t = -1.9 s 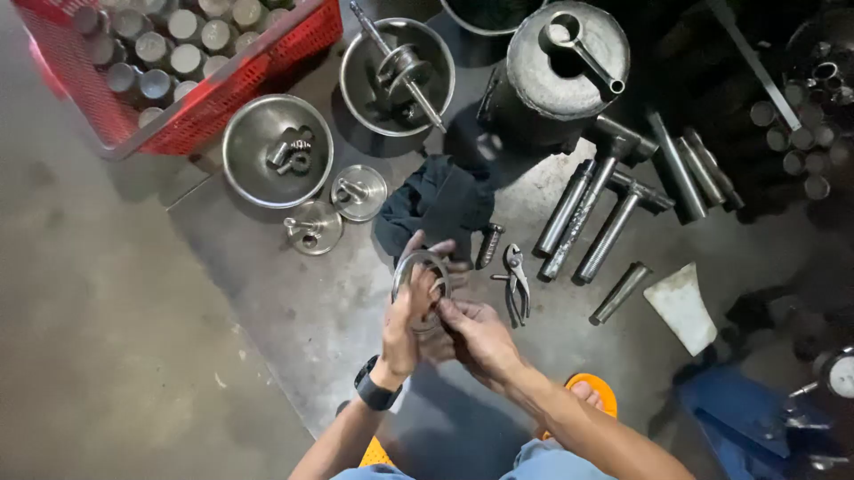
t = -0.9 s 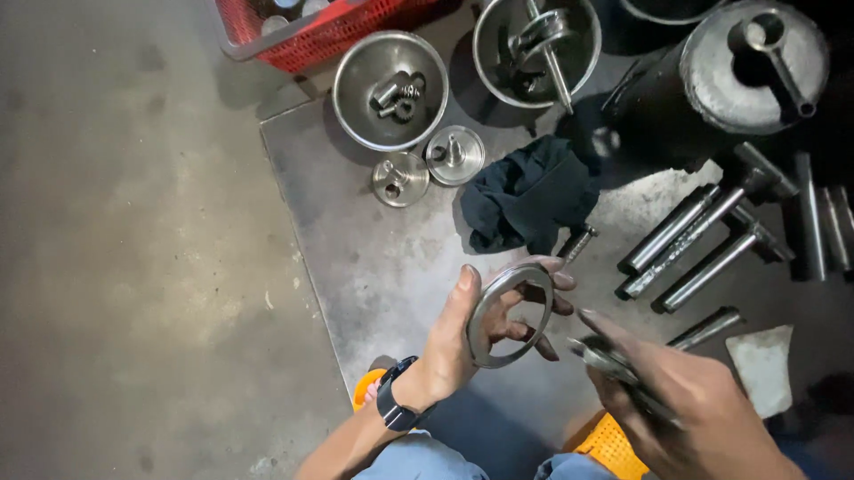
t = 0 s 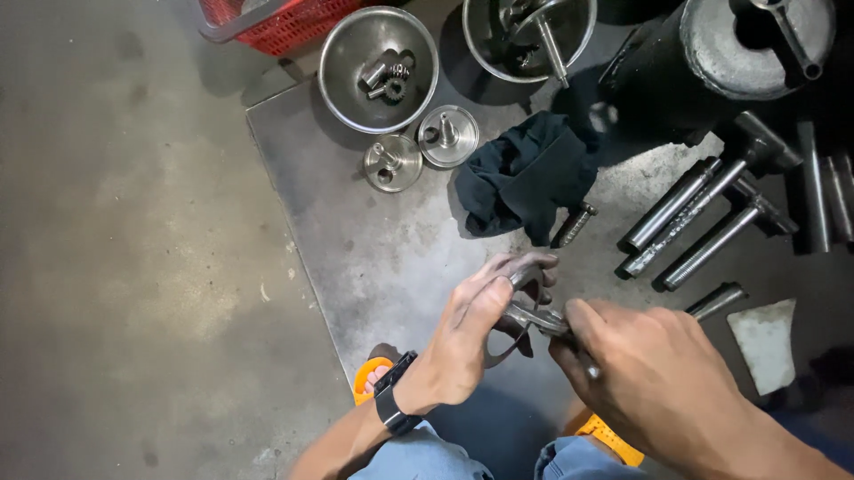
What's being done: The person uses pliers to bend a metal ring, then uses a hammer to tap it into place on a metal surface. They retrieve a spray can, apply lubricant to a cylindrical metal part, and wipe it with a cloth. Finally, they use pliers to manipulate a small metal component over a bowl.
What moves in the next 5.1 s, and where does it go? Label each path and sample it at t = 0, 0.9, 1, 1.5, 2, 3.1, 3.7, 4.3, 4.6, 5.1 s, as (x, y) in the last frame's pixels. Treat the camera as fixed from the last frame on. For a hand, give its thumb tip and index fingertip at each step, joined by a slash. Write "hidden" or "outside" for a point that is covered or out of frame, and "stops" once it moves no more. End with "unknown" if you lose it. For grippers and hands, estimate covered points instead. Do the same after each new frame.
flat metal ring: (507, 317) (506, 324) (505, 326) (509, 327) (493, 303) (523, 395) (442, 277) (449, 260) (458, 258) (467, 270)
steel pliers: (550, 327) (586, 345) (569, 338) (552, 322) (561, 323) (591, 297) (575, 289) (584, 302) stops
short steel-handled hammer: (722, 239) (722, 239) (722, 239) (722, 239) (722, 239) (722, 239) (722, 239) (722, 239) (730, 244) (582, 303)
left hand: (500, 279)/(552, 263) (467, 255)/(567, 274) (464, 258)/(561, 276) (469, 261)/(556, 277) (502, 285)/(531, 262) (440, 256)/(565, 331) (451, 268)/(451, 265) (438, 253)/(435, 238) (468, 271)/(437, 236) (484, 301)/(464, 244)
right hand: (559, 361)/(587, 336) (606, 392)/(593, 333) (587, 380)/(605, 346) (570, 366)/(589, 329) (574, 360)/(592, 352) (562, 333)/(553, 286) (575, 307)/(579, 280) (752, 245)/(760, 248) (719, 231)/(740, 244) (579, 311)/(579, 311)

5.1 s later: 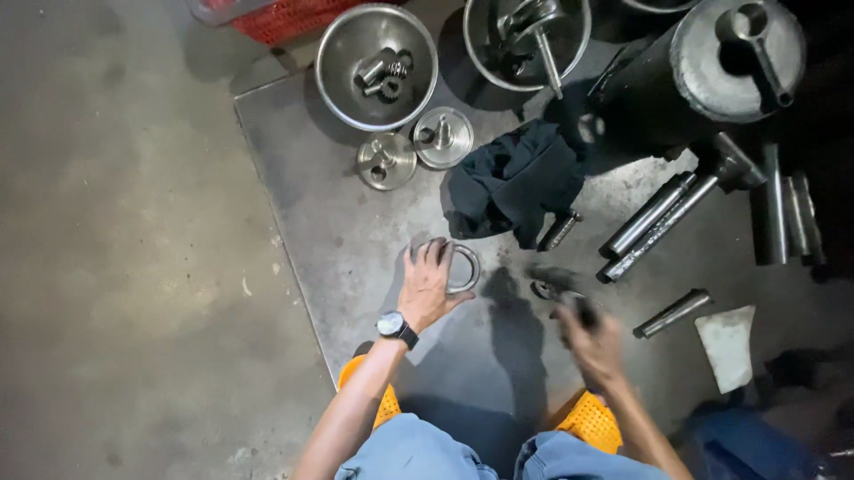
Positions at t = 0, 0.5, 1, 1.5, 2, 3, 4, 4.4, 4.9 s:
flat metal ring: (455, 268) (451, 268) (455, 271) (453, 268) (456, 269) (455, 270) (503, 314) (499, 291) (500, 288)
short steel-handled hammer: (574, 304) (487, 277) (483, 281) (497, 275) (492, 262) (549, 294) (526, 295) stops
left hand: (470, 299)/(453, 243) (461, 292)/(451, 244) (460, 294)/(451, 249) (462, 295)/(446, 247) (459, 294)/(444, 245) (439, 268)/(440, 258) (441, 305)/(450, 273) (440, 285)/(443, 264) (440, 282)/(444, 263)
right hand: (561, 311)/(561, 310) (495, 284)/(496, 271) (490, 285)/(494, 262) (500, 284)/(503, 260) (491, 272)/(494, 259) (534, 300)/(534, 280) (559, 293)/(553, 273) (554, 269)/(543, 270) (558, 268)/(545, 267)

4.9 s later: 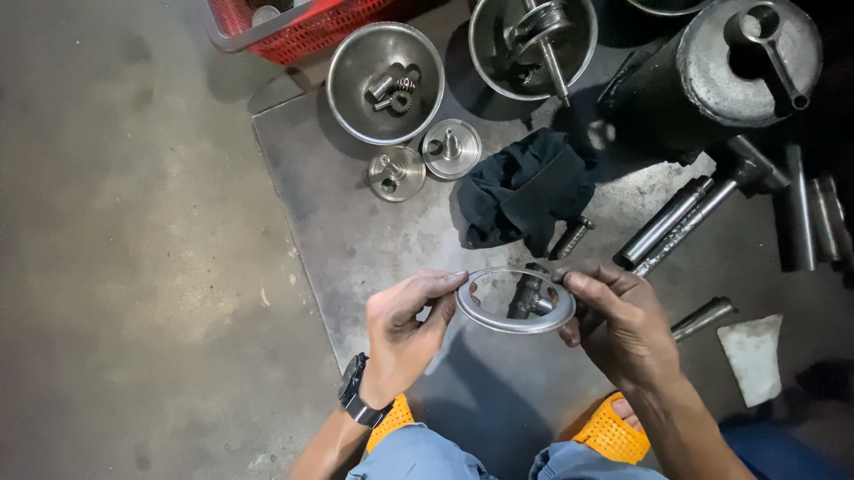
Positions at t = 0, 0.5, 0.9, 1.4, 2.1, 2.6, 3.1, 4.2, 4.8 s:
flat metal ring: (515, 300) (512, 306) (512, 306) (499, 301) (473, 290) (459, 279) (473, 290) (496, 285) (500, 283)
short steel-handled hammer: (544, 305) (544, 305) (544, 305) (544, 305) (544, 305) (566, 310) (570, 316) (532, 295) (513, 297)
left hand: (455, 294)/(460, 275) (455, 295)/(461, 277) (455, 294)/(460, 278) (445, 284)/(456, 262) (457, 289)/(460, 297) (464, 305)/(446, 260) (467, 325)/(450, 274) (488, 313)/(484, 261) (492, 312)/(486, 259)
right hand: (574, 280)/(561, 279) (570, 284)/(556, 282) (569, 285)/(557, 282) (557, 298)/(549, 288) (533, 251)/(530, 247) (572, 332)/(581, 304) (566, 332)/(567, 325) (538, 312)/(544, 296) (519, 314)/(524, 298)

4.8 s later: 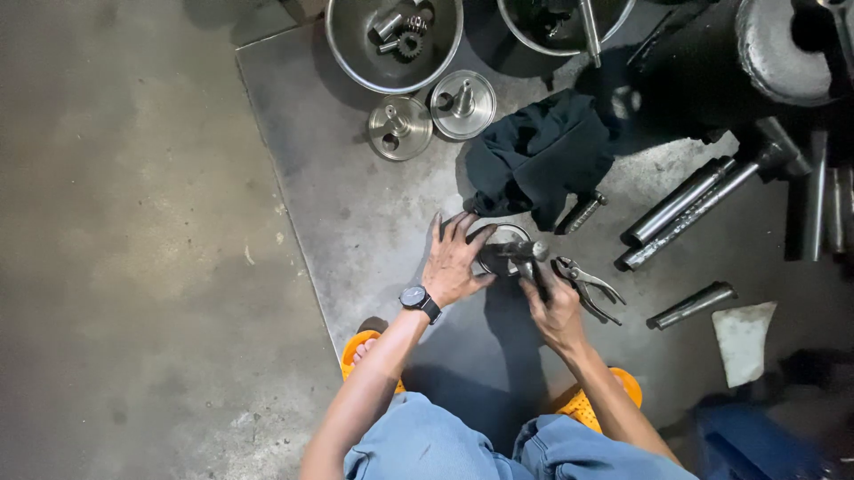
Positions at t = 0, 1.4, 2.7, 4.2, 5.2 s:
flat metal ring: (504, 251) (506, 249) (508, 249) (514, 267) (518, 306)
short steel-handled hammer: (534, 269) (517, 266) (521, 266) (669, 300) (669, 300)
left hand: (494, 280)/(492, 225) (487, 264)/(491, 225) (496, 263)/(491, 224) (481, 244)/(476, 234) (498, 274)/(494, 259)
right hand: (523, 283)/(529, 267) (510, 276)/(518, 251) (514, 275)/(522, 261) (566, 304)/(581, 272) (577, 329)/(610, 318)

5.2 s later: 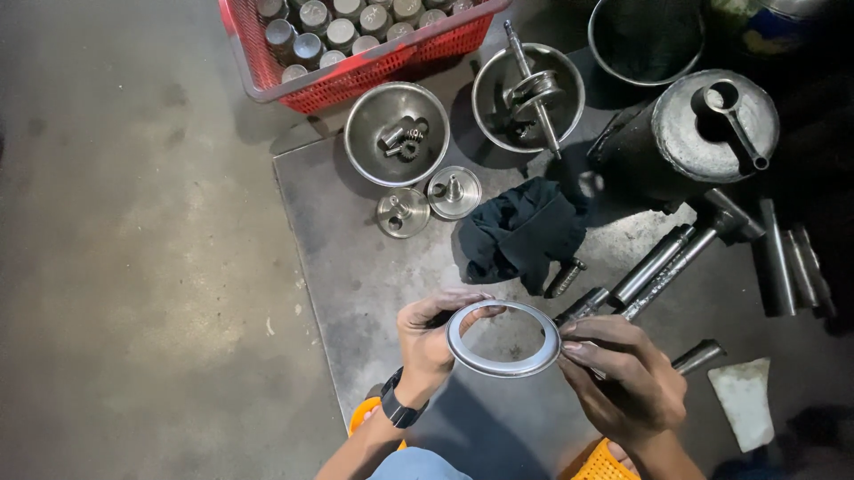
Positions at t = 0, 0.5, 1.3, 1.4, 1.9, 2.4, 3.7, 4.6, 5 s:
flat metal ring: (503, 339) (506, 344) (494, 320) (485, 322) (497, 314) (496, 308) (497, 308) (500, 303) (497, 312)
short steel-handled hammer: (598, 317) (598, 317) (598, 317) (598, 317) (615, 331) (528, 327) (492, 324) (506, 327) (566, 387)
left hand: (487, 315)/(483, 303) (489, 317)/(484, 304) (468, 319)/(468, 318) (463, 320)/(463, 322) (480, 332)/(473, 288) (486, 336)/(484, 288) (481, 331)/(483, 287) (483, 332)/(483, 286) (484, 301)/(469, 284)
right hand: (550, 354)/(571, 339) (550, 366)/(573, 348) (540, 335)/(546, 326) (568, 338)/(576, 326) (615, 343)/(622, 315) (535, 347)/(536, 330) (500, 339)/(498, 310) (501, 335)/(500, 310) (553, 394)/(545, 359)

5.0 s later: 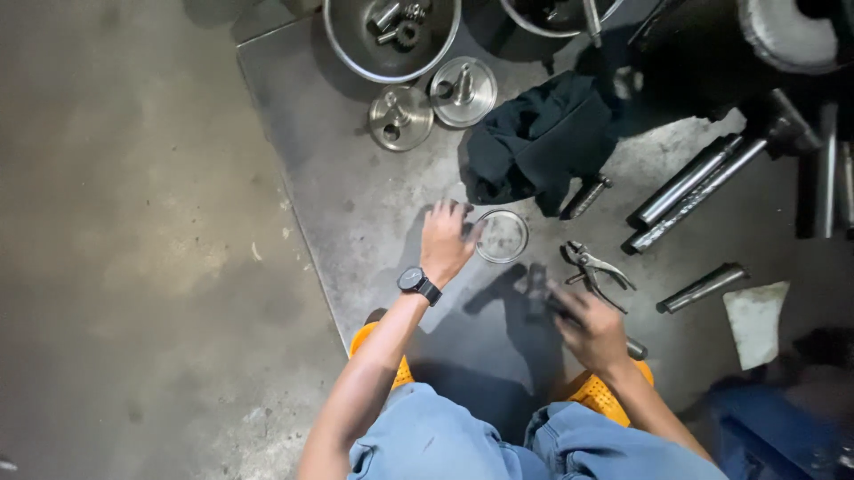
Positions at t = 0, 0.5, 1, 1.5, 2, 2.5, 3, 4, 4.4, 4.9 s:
flat metal ring: (500, 236) (499, 217) (542, 268) (545, 319) (549, 322) (536, 298) (536, 264) (528, 267) (525, 279) (517, 255)
short steel-handled hammer: (574, 315) (549, 313) (551, 326) stops
left hand: (487, 225)/(471, 206) (465, 230)/(465, 223) (474, 264)/(474, 250) (485, 296)/(480, 287) (490, 305)/(474, 301) (473, 292)/(468, 290) (474, 276)/(479, 245) (501, 268)/(491, 219) (500, 257)/(499, 223) (480, 248)/(486, 225)
right hand: (557, 320)/(551, 285) (558, 283)/(554, 267) (604, 275)/(612, 252) (604, 314)/(618, 293) (609, 319)/(626, 297) (606, 275)/(596, 233) (595, 279)/(591, 248) (577, 292)/(580, 270) (562, 318)/(573, 291) (560, 274)/(559, 255)

